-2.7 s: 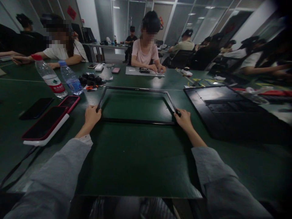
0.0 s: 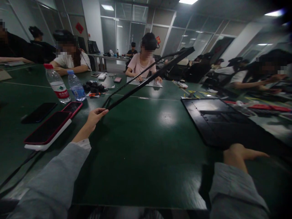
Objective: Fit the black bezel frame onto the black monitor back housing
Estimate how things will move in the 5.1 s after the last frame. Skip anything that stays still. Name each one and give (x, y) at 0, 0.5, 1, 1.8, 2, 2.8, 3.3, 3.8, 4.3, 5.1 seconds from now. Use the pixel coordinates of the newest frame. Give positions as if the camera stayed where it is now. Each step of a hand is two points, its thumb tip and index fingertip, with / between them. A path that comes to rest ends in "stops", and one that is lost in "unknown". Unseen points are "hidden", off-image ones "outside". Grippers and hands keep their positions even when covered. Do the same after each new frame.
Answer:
black bezel frame: (144, 79) (143, 76) (147, 82) (151, 104) (152, 102) (148, 111) (147, 113) (141, 113) (142, 113) (144, 115)
black monitor back housing: hidden hidden (179, 110) (150, 111) (150, 111) (150, 111) (149, 114) (142, 113) (144, 113) (145, 116)
left hand: (111, 109)/(106, 111) (110, 109)/(105, 111) (111, 110)/(106, 110) (121, 118)/(116, 114) (121, 116)/(118, 113) (122, 125)/(118, 122) (113, 114)/(110, 109) (106, 113)/(103, 112) (106, 113)/(105, 114) (107, 114)/(106, 114)

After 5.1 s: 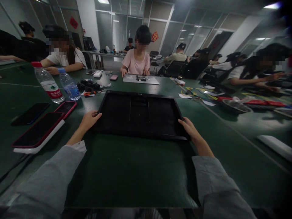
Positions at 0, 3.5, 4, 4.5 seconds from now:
black bezel frame: (140, 114) hidden (136, 106) (134, 113)
black monitor back housing: (140, 115) (220, 122) stops
left hand: (102, 114)/(101, 114) (99, 110)/(93, 103) (98, 110)/(99, 111) (98, 115)/(97, 115)

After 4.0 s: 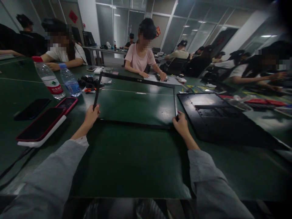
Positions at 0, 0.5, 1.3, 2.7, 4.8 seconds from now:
black bezel frame: (137, 102) (134, 109) (134, 110) (137, 109) (143, 92)
left hand: (99, 105)/(100, 106) (99, 110)/(98, 110) (98, 111)/(97, 110) (115, 120)/(111, 118) (112, 112)/(108, 111)
right hand: (174, 116)/(178, 110) (172, 119)/(171, 115) (171, 119)/(171, 117) (173, 118)/(173, 115) unknown

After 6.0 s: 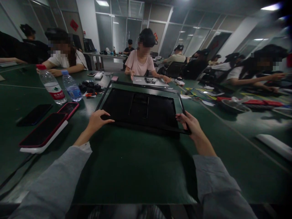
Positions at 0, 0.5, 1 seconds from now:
black bezel frame: (144, 105) (143, 109) (141, 110)
left hand: (113, 120)/(108, 117) (114, 123)/(110, 120) (107, 113)/(105, 108)
right hand: (182, 114)/(179, 113) (176, 121)/(178, 113) (174, 120)/(175, 114)

